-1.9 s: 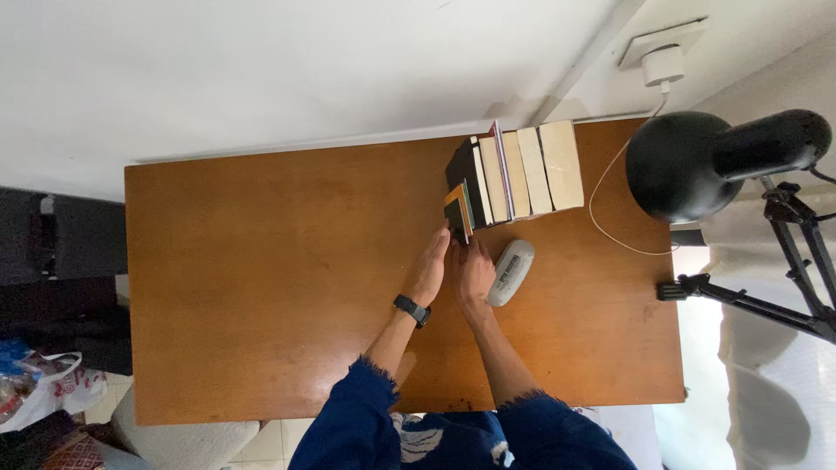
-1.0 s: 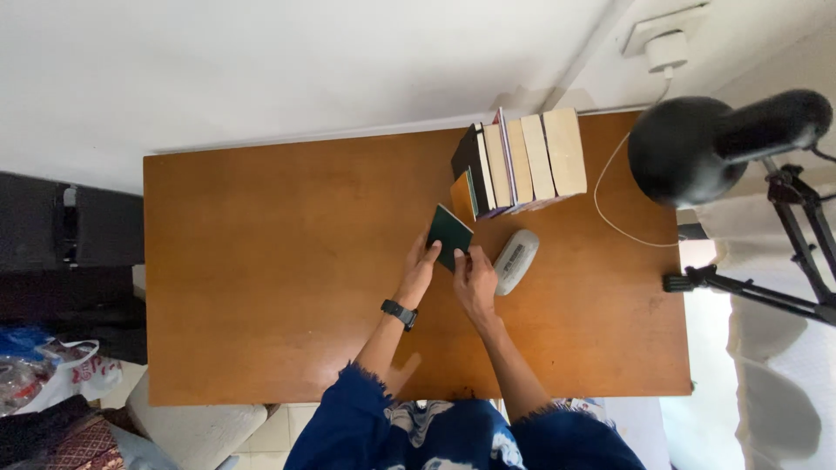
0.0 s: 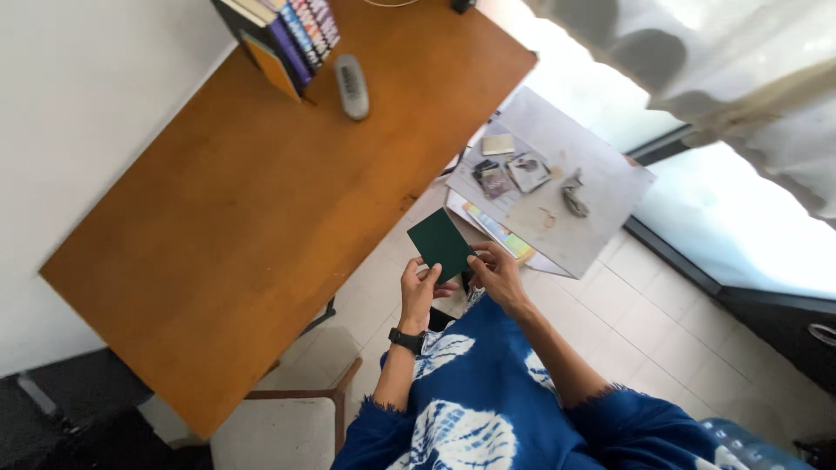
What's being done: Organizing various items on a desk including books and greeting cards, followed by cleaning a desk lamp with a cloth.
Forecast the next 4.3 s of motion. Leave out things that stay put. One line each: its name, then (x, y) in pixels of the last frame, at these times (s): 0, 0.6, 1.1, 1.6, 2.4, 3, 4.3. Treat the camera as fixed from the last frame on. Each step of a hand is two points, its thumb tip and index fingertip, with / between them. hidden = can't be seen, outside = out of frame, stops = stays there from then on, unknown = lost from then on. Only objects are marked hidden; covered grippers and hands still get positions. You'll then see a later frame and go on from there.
dark green booklet: (441, 244) (557, 207) (534, 157) (538, 170) stops
orange notebook: (272, 67) (272, 67) (272, 67) (272, 67) (272, 67) (272, 67) (296, 71)
left hand: (438, 264)/(434, 259) (527, 239)/(527, 238) (532, 212)/(530, 213) (528, 223)/(528, 222) (414, 279)/(417, 273) (360, 229)/(362, 224) (290, 91)/(303, 97)
right hand: (471, 258)/(470, 249) (579, 218)/(575, 211) (550, 168)/(550, 162) (549, 184)/(551, 169) (461, 262)/(455, 255) (395, 213)/(390, 205) (319, 91)/(330, 91)

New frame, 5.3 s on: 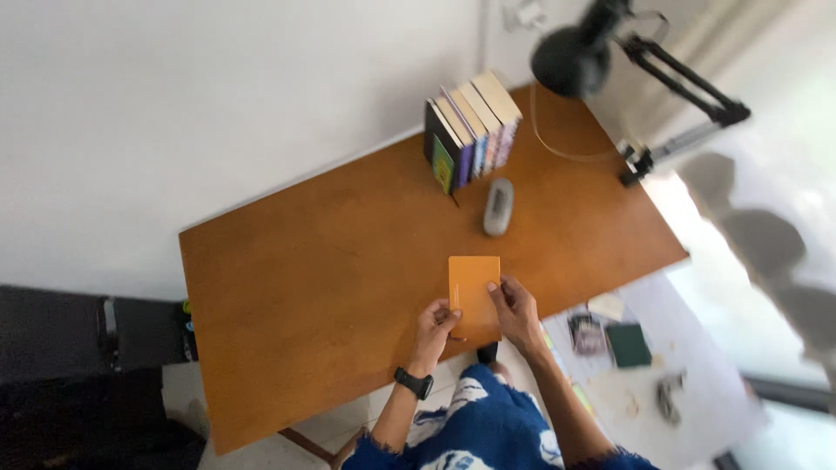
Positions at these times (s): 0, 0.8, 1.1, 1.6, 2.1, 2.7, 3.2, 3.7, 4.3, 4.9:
orange notebook: (474, 295) (581, 426) (635, 410) (643, 336) (617, 321) (630, 343) stops
left hand: (458, 311)/(459, 307) (561, 445)/(558, 428) (608, 433)/(600, 417) (624, 403)/(617, 394) (615, 402)/(610, 397) (575, 424)/(573, 415) (458, 393)/(462, 384) (441, 303)/(444, 297) (435, 182)/(433, 183) (439, 193)/(441, 193)
right hand: (491, 285)/(487, 282) (600, 467)/(605, 442) (658, 448)/(652, 430) (664, 362)/(661, 346) (632, 348)/(645, 341) (612, 420)/(606, 409) (499, 410)/(494, 399) (482, 309)/(479, 301) (470, 213)/(467, 208) (457, 197)/(465, 199)

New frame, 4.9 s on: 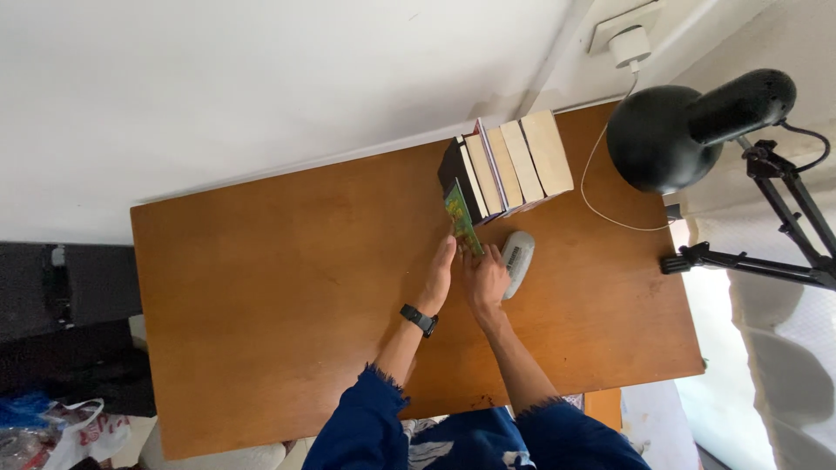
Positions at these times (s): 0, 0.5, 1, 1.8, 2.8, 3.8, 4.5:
green Eid greeting envelope: (464, 225) (464, 262) (458, 343) outside (606, 379) stops
left hand: (448, 241)/(452, 228) (447, 264)/(435, 242) (441, 360)/(440, 359) outside outside outside (392, 454)/(399, 439)
right hand: (468, 248)/(478, 249) (463, 274)/(470, 272) (466, 368)/(471, 366) outside (637, 418)/(636, 409) outside outside

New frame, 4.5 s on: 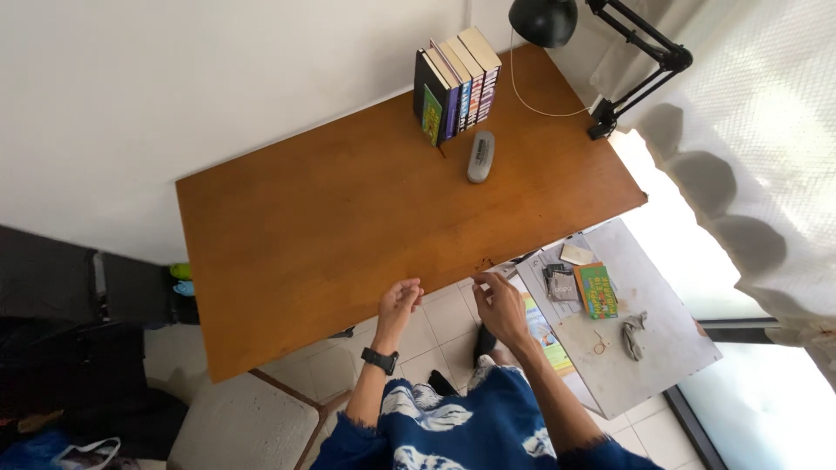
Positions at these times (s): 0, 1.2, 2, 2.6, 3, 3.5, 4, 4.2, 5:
green Eid greeting envelope: (431, 115) (431, 115) (437, 133) (435, 147) (451, 180) (536, 204) (655, 251) (646, 271) (585, 267)
left hand: (415, 287)/(418, 282) (423, 126)/(420, 134) (408, 146)/(414, 147) (412, 145)/(415, 144) (425, 171)/(440, 171) (510, 190)/(527, 188) (599, 236)/(606, 237) (589, 253)/(592, 256) (564, 280)/(567, 284)
right hand: (475, 288)/(474, 277) (440, 132)/(444, 131) (442, 127)/(448, 127) (447, 143)/(450, 137) (467, 194)/(472, 187) (554, 221)/(560, 215) (678, 267)/(675, 262) (666, 285)/(664, 279) (600, 280)/(603, 274)

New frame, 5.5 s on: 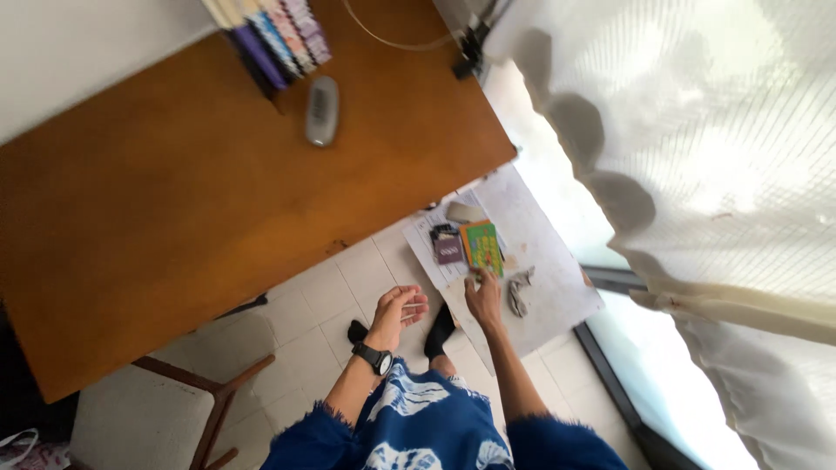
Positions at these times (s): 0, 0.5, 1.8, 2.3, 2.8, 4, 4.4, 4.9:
blue patterned envelope: (240, 82) (240, 82) (240, 82) (245, 87) (254, 97) (258, 205) (369, 260) (489, 306)
left hand: (411, 291)/(418, 291) (290, 323)/(301, 319) (224, 99)/(242, 102) (215, 93)/(244, 97) (212, 91)/(240, 91) (180, 216)/(207, 207) (307, 263)/(332, 250) (466, 311)/(475, 300)
right hand: (469, 278)/(474, 267) (343, 312)/(342, 301) (245, 109)/(258, 109) (245, 104)/(258, 108) (245, 99)/(262, 107) (221, 236)/(235, 220) (364, 302)/(378, 278) (513, 339)/(512, 320)

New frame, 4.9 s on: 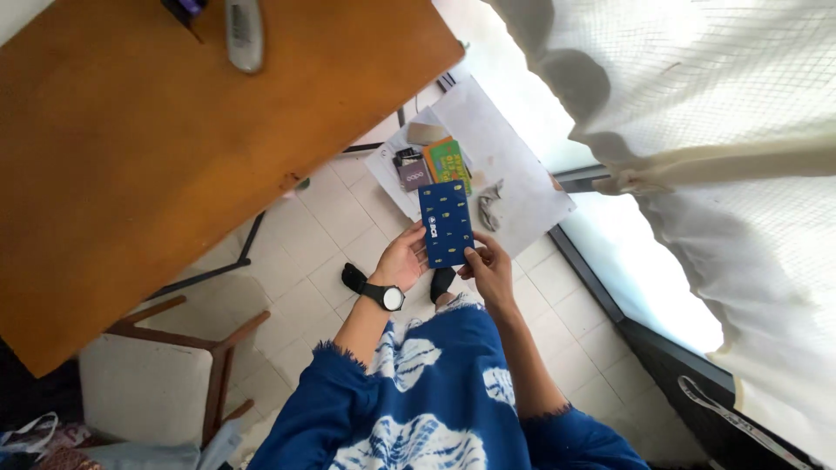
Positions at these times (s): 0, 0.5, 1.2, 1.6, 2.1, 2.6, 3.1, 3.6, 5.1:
blue patterned envelope: (447, 223) (464, 198) (443, 167) (451, 175) stops
small grey cloth: (489, 205) (489, 205) (489, 205) (489, 205) (484, 192) (475, 206) (467, 231) (346, 232) (223, 201)
left hand: (422, 228)/(432, 218) (443, 216)/(444, 213) (423, 212)/(427, 209) (426, 215)/(430, 214) (444, 222)/(448, 221) (464, 212)/(464, 210) (467, 234)/(464, 233) (313, 233)/(313, 239) (193, 201)/(187, 187)
right hand: (467, 248)/(467, 231) (482, 215)/(481, 204) (457, 183)/(458, 174) (466, 193)/(472, 179) (483, 209)/(488, 205) (483, 213)/(486, 211) (486, 226)/(481, 228) (360, 226)/(360, 228) (202, 176)/(210, 175)

